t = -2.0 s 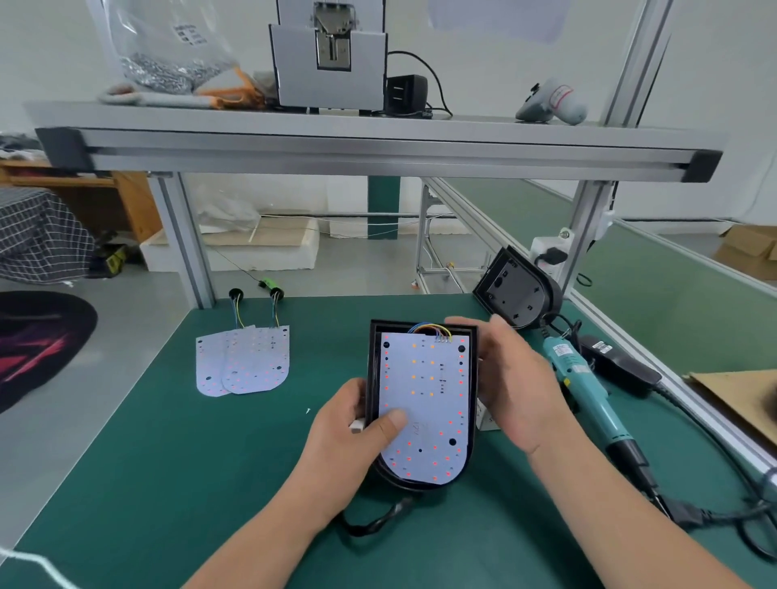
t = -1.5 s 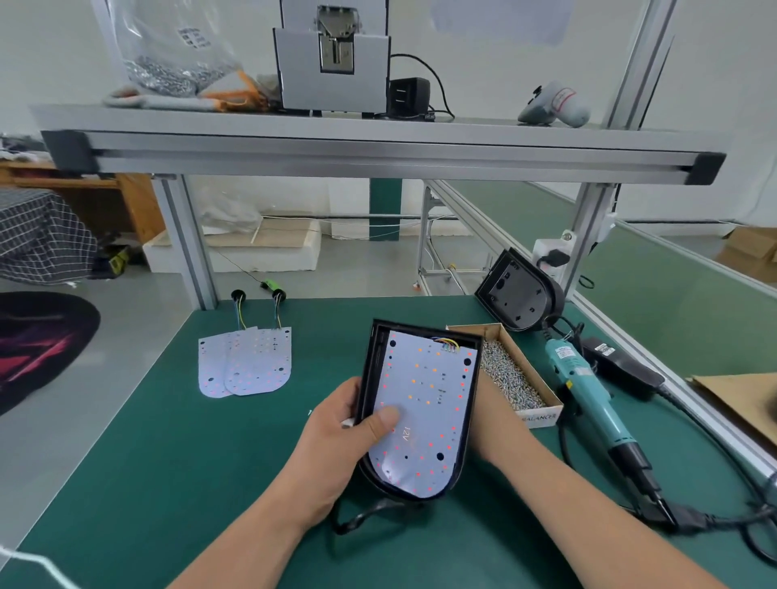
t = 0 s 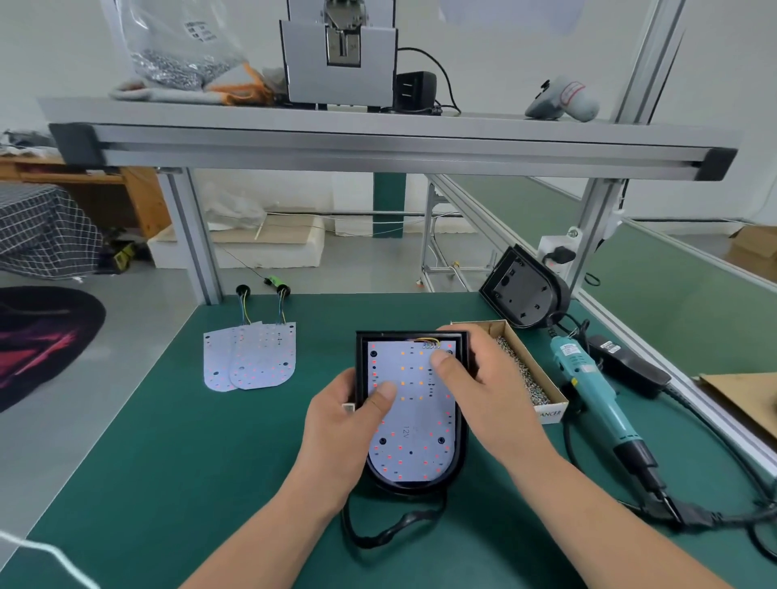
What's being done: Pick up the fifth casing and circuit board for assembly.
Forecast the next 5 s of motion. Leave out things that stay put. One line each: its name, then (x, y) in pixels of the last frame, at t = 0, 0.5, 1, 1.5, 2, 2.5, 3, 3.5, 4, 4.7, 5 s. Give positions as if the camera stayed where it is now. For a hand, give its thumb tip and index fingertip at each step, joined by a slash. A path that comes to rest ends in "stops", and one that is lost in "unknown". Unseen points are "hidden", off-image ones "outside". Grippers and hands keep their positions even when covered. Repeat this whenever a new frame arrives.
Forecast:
black casing with white LED circuit board: (413, 409) (418, 411) (413, 416) (405, 416) (415, 430) (368, 395) (377, 417) (353, 416) (383, 463) (397, 489) (391, 473)
left hand: (392, 384)/(393, 370) (394, 383)/(396, 375) (390, 376)/(390, 369) (379, 362)/(384, 366) (388, 374)/(385, 394) (339, 363)/(345, 375) (353, 366)/(373, 379) (332, 360)/(343, 365) (391, 405)/(421, 427) (387, 421)/(412, 424) (376, 401)/(403, 405)
right hand: (440, 352)/(433, 339) (422, 355)/(430, 344) (417, 361)/(429, 355) (410, 365)/(427, 362) (412, 367)/(435, 365) (418, 488)/(417, 444) (461, 453)/(418, 437) (471, 402)/(463, 416) (479, 405)/(455, 405) (446, 487)/(439, 451) (421, 466)/(409, 435)

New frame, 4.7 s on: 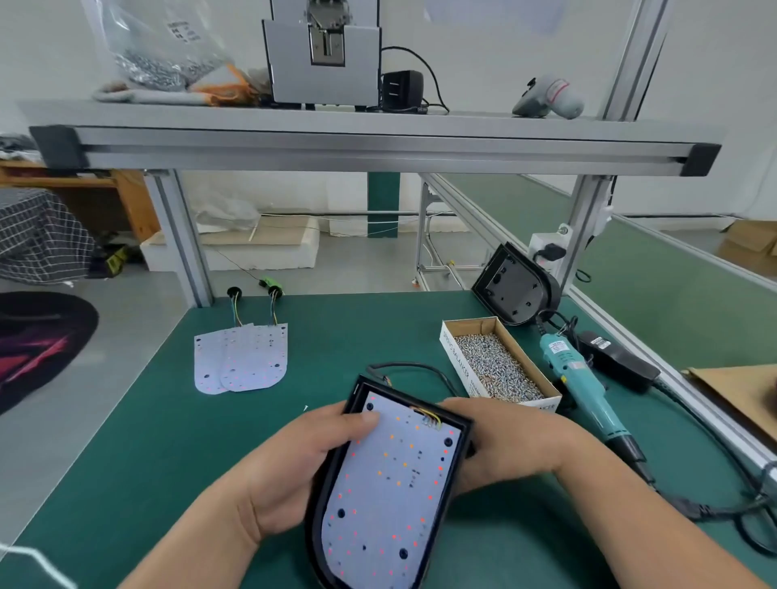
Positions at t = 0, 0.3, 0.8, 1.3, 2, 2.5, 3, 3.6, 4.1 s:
black casing with white LED circuit board: (386, 488) (381, 473) (388, 483) (346, 426) (391, 479) (385, 468) (391, 470) (380, 458) (379, 454)
left hand: (376, 421)/(402, 424) (365, 401)/(393, 405) (388, 418)/(405, 426) (338, 381)/(368, 402) (382, 406)/(400, 405) (371, 395)/(394, 398) (373, 395)/(395, 392) (362, 392)/(386, 394) (358, 377)/(381, 378)
right hand: (436, 486)/(429, 450) (412, 466)/(399, 434) (400, 412)/(384, 373) (409, 390)/(414, 399) (414, 409)/(417, 405) (414, 393)/(403, 397) (419, 405)/(402, 405) (411, 408)/(388, 401) (406, 393)/(406, 397)

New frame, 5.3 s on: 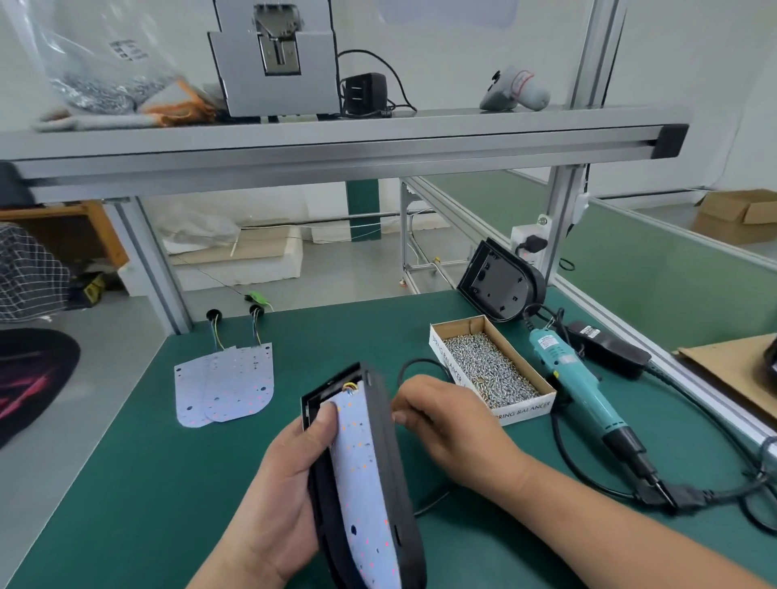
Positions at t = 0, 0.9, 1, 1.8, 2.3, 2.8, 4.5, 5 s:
black casing with white LED circuit board: (363, 482) (359, 489) (360, 490) (345, 482) (335, 477) (334, 477) hidden hidden
left hand: (341, 400)/(375, 401) (332, 415)/(368, 414) (333, 417)/(367, 414) unknown
right hand: (399, 406)/(405, 418) (400, 412)/(405, 423) (401, 412)/(404, 423) (400, 403)/(402, 409) (404, 399)/(406, 405) (399, 410)/(405, 417) (380, 421)/(372, 394) (382, 424)/(373, 402)

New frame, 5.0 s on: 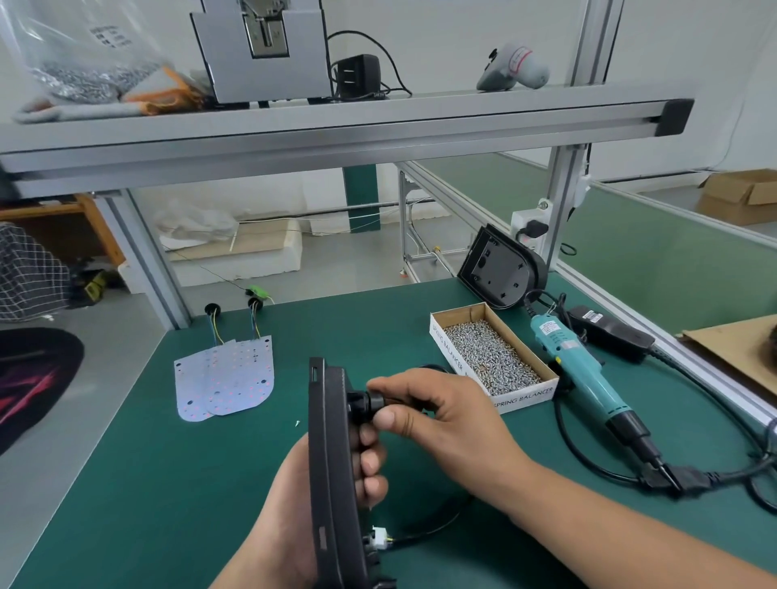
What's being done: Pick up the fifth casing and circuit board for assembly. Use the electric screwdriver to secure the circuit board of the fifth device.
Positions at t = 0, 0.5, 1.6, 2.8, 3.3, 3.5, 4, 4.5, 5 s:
black casing with white LED circuit board: hidden (356, 483) (419, 494) (407, 461) stops
teal electric screwdriver: (586, 378) (586, 378) (586, 378) (586, 378) (586, 378) (586, 378) (589, 381) (601, 378) (550, 340)
small silver screw: (297, 423) (297, 423) (297, 423) (297, 423) (297, 423) (302, 416) (314, 399) (329, 379) (432, 446)
right hand: (383, 414)/(372, 392) (372, 415)/(367, 395) (395, 374)/(400, 400) (401, 380)/(397, 377) (408, 371)/(407, 346) (444, 334)/(437, 325) (558, 351)/(573, 340) (581, 380)/(583, 372) (528, 298)/(523, 298)

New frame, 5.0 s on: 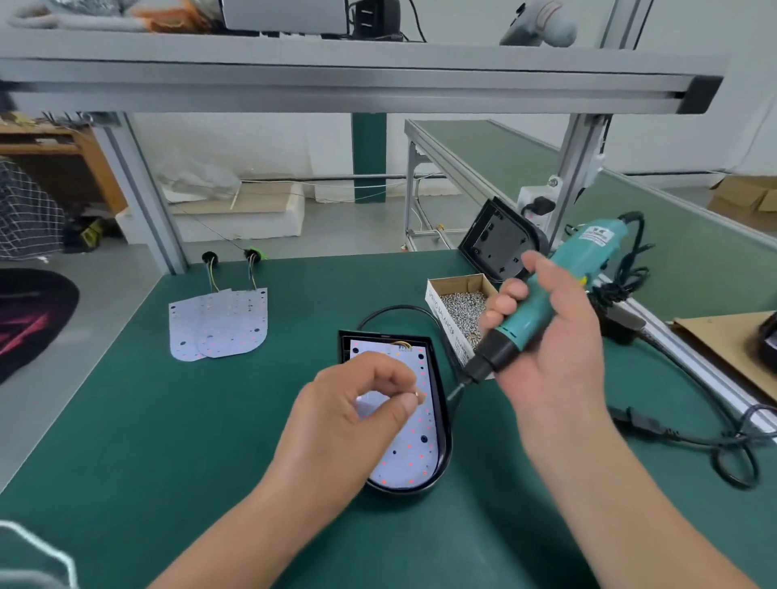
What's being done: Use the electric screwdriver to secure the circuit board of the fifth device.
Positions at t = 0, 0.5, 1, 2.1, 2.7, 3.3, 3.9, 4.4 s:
teal electric screwdriver: (544, 300) (553, 310) (553, 309) (536, 326) (518, 328) (484, 337) (464, 337) (450, 334)
small silver screw: (416, 393) (423, 400) (423, 402) (419, 409) (411, 428) (390, 448) (383, 455) (379, 457)
left hand: (413, 394)/(409, 381) (420, 404)/(414, 384) (416, 407)/(413, 389) (412, 411)/(423, 385) (380, 383)/(362, 369) (370, 390)/(355, 361) stops
right hand: (526, 262)/(522, 263) (524, 279)/(520, 279) (526, 285)/(521, 281) (512, 288)/(506, 294) (485, 303)/(487, 302) (450, 317)/(450, 312) (427, 329)/(427, 319) (402, 352)/(415, 352)

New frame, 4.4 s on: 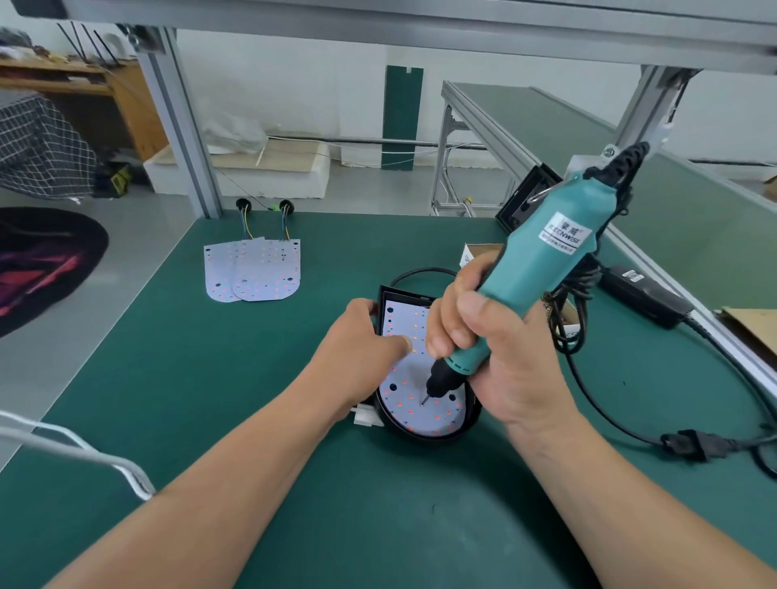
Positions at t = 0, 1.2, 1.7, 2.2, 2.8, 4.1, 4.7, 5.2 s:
teal electric screwdriver: (522, 279) (675, 297) (671, 301) (671, 299) (616, 280) (608, 250) stops
left hand: (410, 345)/(389, 316) (539, 294)/(538, 297) (532, 314)/(523, 318) (528, 286)/(528, 298) (440, 320)/(436, 319) (432, 343)/(446, 359) (448, 347)/(452, 369) (445, 346)/(448, 366)
right hand: (454, 303)/(467, 304) (663, 264)/(655, 269) (655, 271)/(653, 276) (656, 269)/(655, 273) (595, 253)/(592, 251) (591, 222)/(586, 212) (586, 225)/(581, 216) (580, 225)/(576, 215)

